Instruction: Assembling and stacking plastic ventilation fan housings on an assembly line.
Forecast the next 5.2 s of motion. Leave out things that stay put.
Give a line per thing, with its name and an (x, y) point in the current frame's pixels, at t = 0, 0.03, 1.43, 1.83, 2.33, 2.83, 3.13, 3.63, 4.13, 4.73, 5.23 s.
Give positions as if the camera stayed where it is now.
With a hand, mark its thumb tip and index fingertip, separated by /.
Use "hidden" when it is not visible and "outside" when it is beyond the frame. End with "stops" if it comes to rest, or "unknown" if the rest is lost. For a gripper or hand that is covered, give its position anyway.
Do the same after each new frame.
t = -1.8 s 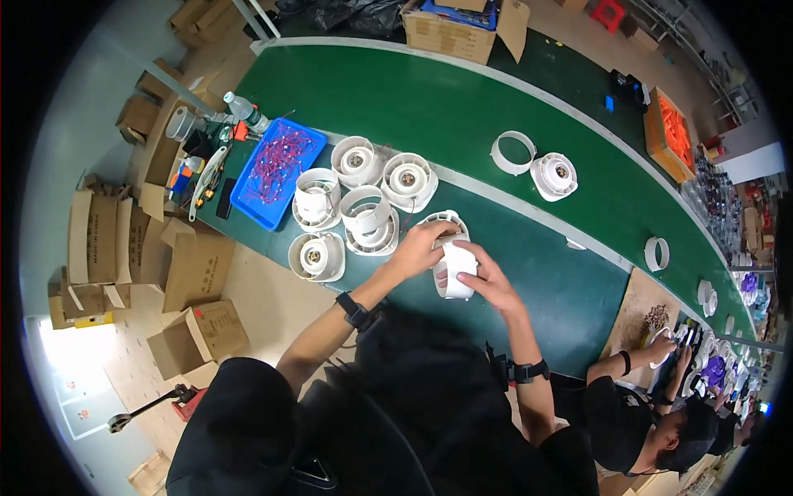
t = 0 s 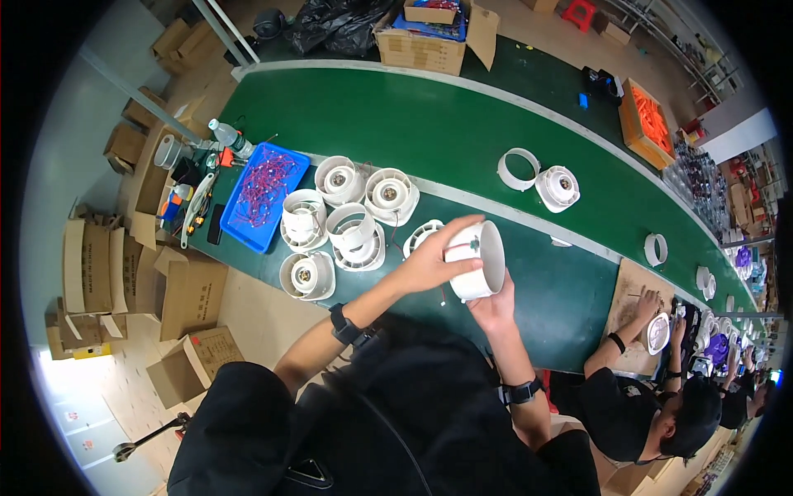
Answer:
white plastic ring sleeve with wire: (476, 260) (475, 258) (467, 150) (398, 135) stops
white vented fan housing base: (428, 243) (428, 243) (428, 243) (428, 243) (425, 240) (456, 205) (470, 152) stops
left hand: (480, 267)/(483, 217) (479, 261)/(481, 213) (401, 254)/(410, 236) (391, 263)/(399, 250) (394, 260)/(402, 250) (390, 262)/(398, 251) (385, 249)/(395, 234) (337, 230)/(322, 219) (316, 244)/(314, 232) (324, 214)/(322, 198) (346, 222)/(355, 199)
right hand: (500, 260)/(478, 249) (500, 260)/(478, 248) (511, 189)/(502, 188) (431, 169)/(432, 167) (447, 249)/(445, 239) (483, 230)/(486, 213) (496, 186)/(504, 182) (436, 266)/(429, 267) (425, 256)/(419, 255) (385, 215)/(374, 211) (363, 271)/(357, 256)

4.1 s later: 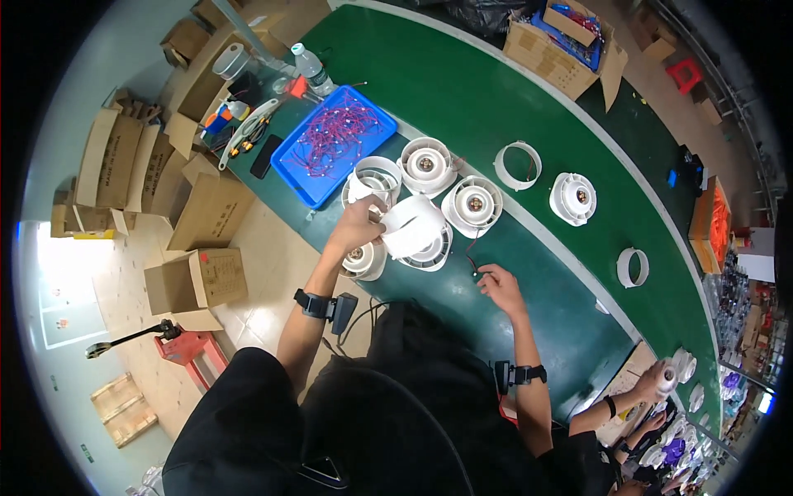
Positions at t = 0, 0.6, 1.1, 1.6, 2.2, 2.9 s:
white plastic ring sleeve with wire: (413, 227) (453, 235) (451, 265) (476, 255) (429, 242) (522, 159)
left hand: (381, 228)/(383, 213) (416, 217)/(423, 200) (454, 253)/(469, 225) (450, 234)/(464, 234) (413, 197)/(426, 203) (406, 234)/(418, 224)
right hand: (484, 276)/(478, 271) (487, 248)/(472, 232) (446, 305)/(445, 285) (525, 270)/(503, 229) (449, 265)/(465, 228) (533, 163)/(534, 167)

